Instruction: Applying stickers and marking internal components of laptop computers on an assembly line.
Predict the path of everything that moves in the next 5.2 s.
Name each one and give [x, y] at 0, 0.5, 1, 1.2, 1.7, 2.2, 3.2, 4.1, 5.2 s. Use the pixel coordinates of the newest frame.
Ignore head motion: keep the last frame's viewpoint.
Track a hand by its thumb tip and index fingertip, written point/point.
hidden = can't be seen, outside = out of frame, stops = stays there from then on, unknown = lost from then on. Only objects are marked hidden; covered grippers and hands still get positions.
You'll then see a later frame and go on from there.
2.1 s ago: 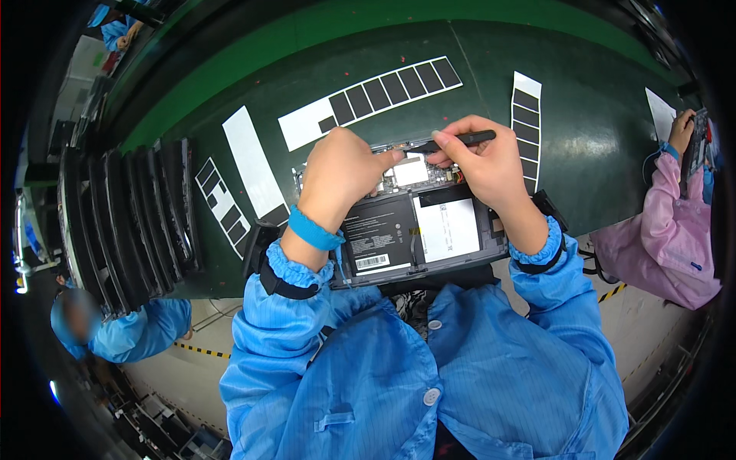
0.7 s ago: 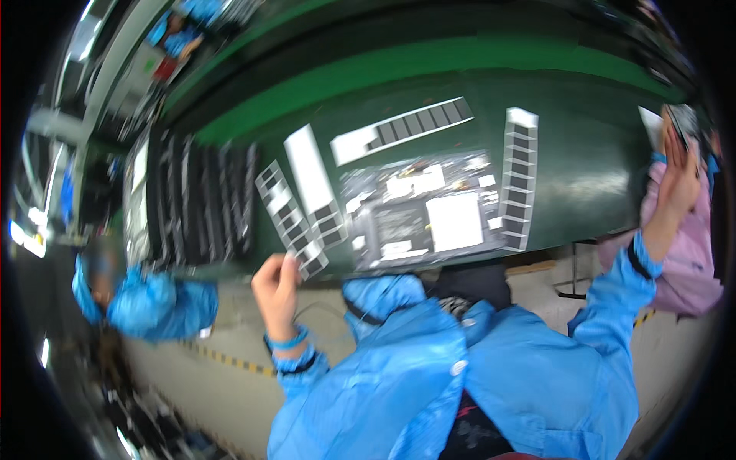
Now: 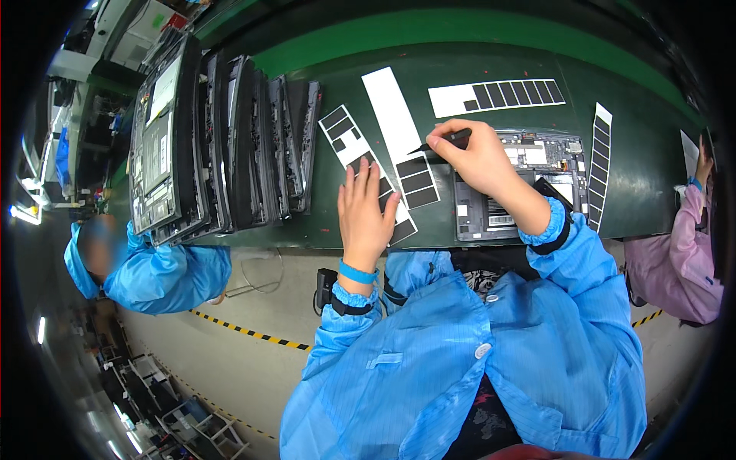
black tweezers: [443, 140] [416, 155] [419, 162] [418, 164] [419, 163] [420, 163] [528, 150] [531, 148] [412, 149]
small black sticker: hidden hidden hidden hidden hidden [392, 182] [491, 155] [494, 147] hidden
right hand: [432, 141]/[433, 139] [407, 154]/[409, 151] [410, 159]/[417, 155] [410, 161]/[413, 158] [411, 161]/[413, 158] [410, 164]/[410, 156] [529, 143]/[519, 140] [528, 144]/[519, 137] [399, 152]/[402, 147]

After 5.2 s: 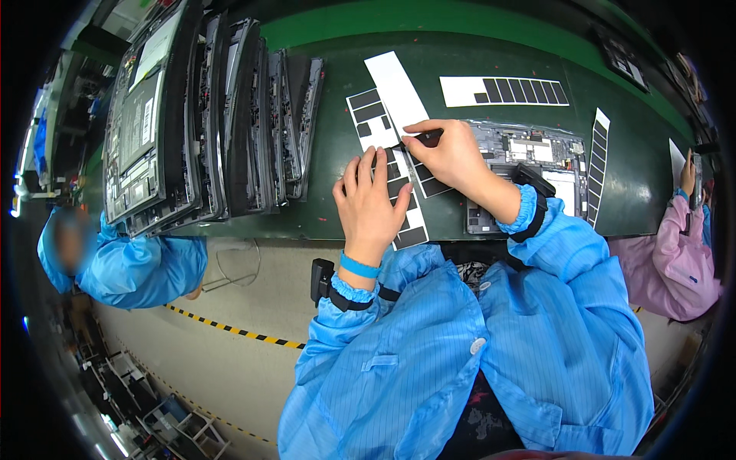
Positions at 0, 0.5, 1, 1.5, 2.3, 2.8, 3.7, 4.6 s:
black tweezers: [421, 138] [555, 140] [586, 152] [581, 155] [581, 152] [586, 164] hidden hidden
open laptop chassis: [527, 179] [527, 179] [527, 179] [527, 179] [527, 179] [532, 178] [475, 11] [424, 8]
open laptop chassis: [623, 61] [623, 61] [623, 61] [623, 61] [623, 61] [623, 61] [623, 61] [588, 39]
left hand: [406, 186]/[380, 151] [404, 176]/[391, 154] [571, 196]/[568, 168] [569, 201]/[567, 192] [570, 220]/[566, 176] [487, 218]/[471, 186] [484, 215]/[482, 191] [483, 211]/[486, 188]
right hand: [408, 139]/[410, 135] [553, 135]/[543, 129] [592, 148]/[581, 142] [584, 150]/[575, 148] [585, 148]/[574, 143] [587, 189]/[586, 172] [505, 8]/[508, 7] [619, 50]/[621, 48]

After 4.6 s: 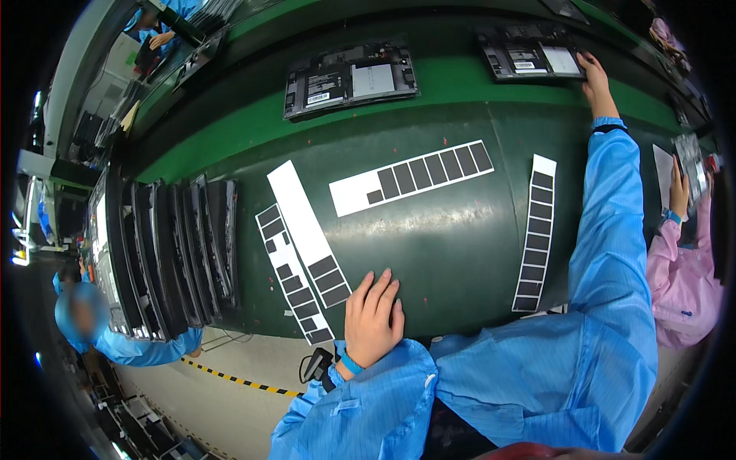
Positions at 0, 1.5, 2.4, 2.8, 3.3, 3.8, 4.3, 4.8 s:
black tweezers: hidden [411, 158] [465, 162] [483, 203] [481, 203] [478, 207] [476, 206] [499, 196]
open laptop chassis: [531, 53] [434, 270] stops
left hand: [395, 304]/[395, 283] [402, 216]/[377, 186] [407, 220]/[380, 195] [431, 226]/[420, 223] [430, 216]/[419, 224] [429, 219]/[417, 226] [431, 216]/[408, 235] [410, 251]/[397, 262]
right hand: [576, 51]/[579, 48] [398, 156]/[402, 159] [455, 156]/[452, 153] [484, 198]/[478, 195] [477, 200]/[472, 196] [472, 206]/[468, 201] [470, 206]/[466, 201] [492, 193]/[486, 188]

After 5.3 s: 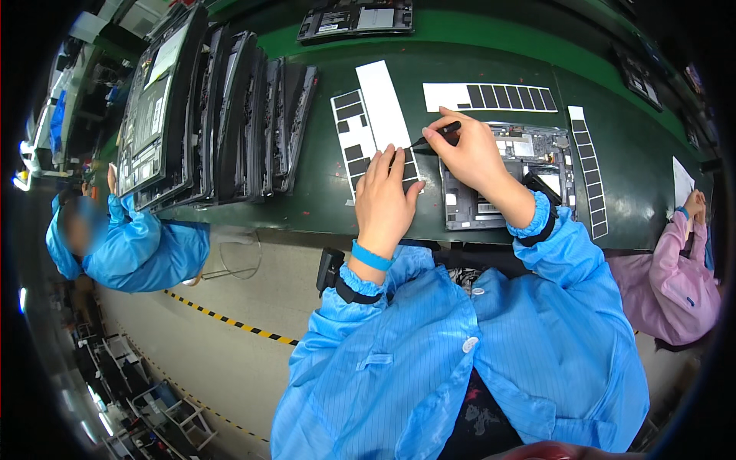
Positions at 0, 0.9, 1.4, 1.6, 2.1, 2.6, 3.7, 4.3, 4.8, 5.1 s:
black tweezers: [437, 133] [439, 139] [441, 133] [435, 138] [435, 141] [529, 129] [517, 138] [450, 133] [432, 136] [435, 137]
small black sticker: hidden hidden hidden hidden [408, 156] [488, 134] [482, 140] hidden hidden hidden
left hand: [417, 183]/[397, 150] [423, 183]/[403, 150] [421, 183]/[401, 150] [421, 183]/[401, 149] [421, 183]/[399, 149] [446, 182]/[442, 161] [500, 200]/[496, 157] [424, 174]/[400, 148] [414, 176]/[396, 148] [415, 177]/[397, 148]
right hand: [430, 133]/[432, 129] [431, 134]/[433, 130] [434, 129]/[435, 127] [427, 136]/[430, 129] [428, 137]/[428, 135] [529, 119]/[521, 117] [517, 132]/[510, 128] [443, 131]/[443, 130] [422, 137]/[427, 135] [425, 136]/[425, 134]

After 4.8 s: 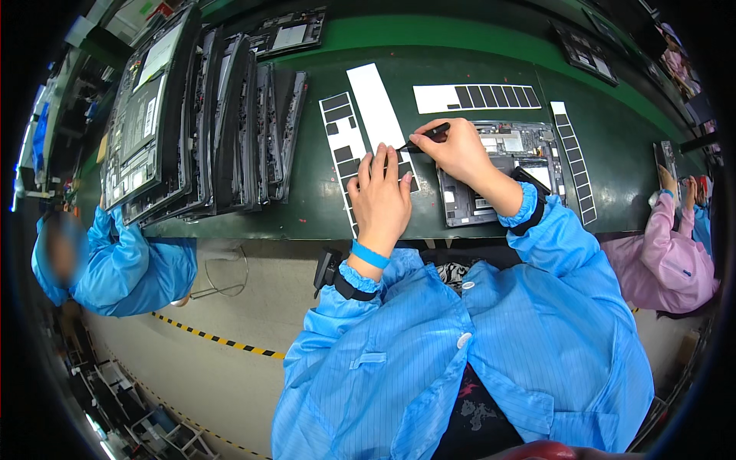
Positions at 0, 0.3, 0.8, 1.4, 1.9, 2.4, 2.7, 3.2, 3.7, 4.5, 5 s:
black tweezers: [425, 137] [428, 138] [573, 135] [553, 136] [550, 137] [551, 137] [557, 126] [560, 160] [578, 140] hidden hidden
open laptop chassis: [501, 174] [501, 174] [501, 174] [501, 174] [501, 174] [501, 174] [501, 174] [501, 171] [506, 138] [398, 16] [398, 16]
open laptop chassis: [584, 54] [584, 54] [584, 54] [584, 54] [584, 54] [584, 54] [584, 54] [584, 54] [584, 54] [584, 54] [544, 37]
small black sticker: hidden [398, 155] [463, 146] [526, 141] [522, 145] [526, 141] [527, 141] [530, 140] hidden hidden hidden
left hand: [409, 177]/[390, 151] [410, 178]/[390, 151] [450, 179]/[444, 157] [534, 202]/[544, 175] [534, 203]/[545, 182] [546, 210]/[545, 169] [549, 207]/[544, 161] [461, 218]/[442, 186] [453, 214]/[427, 159] [438, 208]/[435, 192] [444, 208]/[443, 189]
right hand: [416, 138]/[420, 136] [419, 137]/[418, 135] [565, 128]/[559, 123] [558, 131]/[549, 130] [554, 131]/[545, 131] [553, 134]/[544, 131] [561, 123]/[550, 118] [555, 172]/[560, 152] [568, 152]/[575, 124] [555, 20]/[555, 18] [579, 52]/[582, 51]

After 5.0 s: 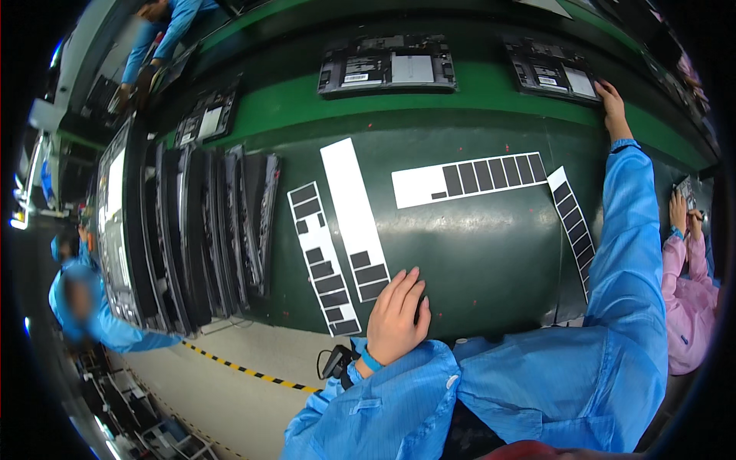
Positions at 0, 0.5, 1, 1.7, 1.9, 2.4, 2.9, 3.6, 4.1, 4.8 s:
black tweezers: hidden hidden [562, 260] [472, 166] [476, 168] [475, 170] [543, 201] [537, 258] [550, 299] [536, 329]
open laptop chassis: [554, 71] [567, 111] [482, 276] [481, 284] stops
small black sticker: [439, 195] [439, 195] [439, 195] [444, 190] [445, 189] [449, 185] [500, 220] [510, 276] [516, 322] [507, 356]
left hand: [422, 302]/[422, 284] [420, 310]/[410, 279] [417, 311]/[412, 290] [443, 202]/[421, 177] unknown
right hand: [594, 80]/[598, 77] [644, 135]/[640, 116] [558, 263]/[564, 237] [463, 162]/[464, 165] [470, 162]/[470, 162] [466, 168]/[465, 163] [542, 193]/[535, 188] [553, 244]/[531, 250] [561, 287]/[539, 296] [553, 312]/[536, 316]

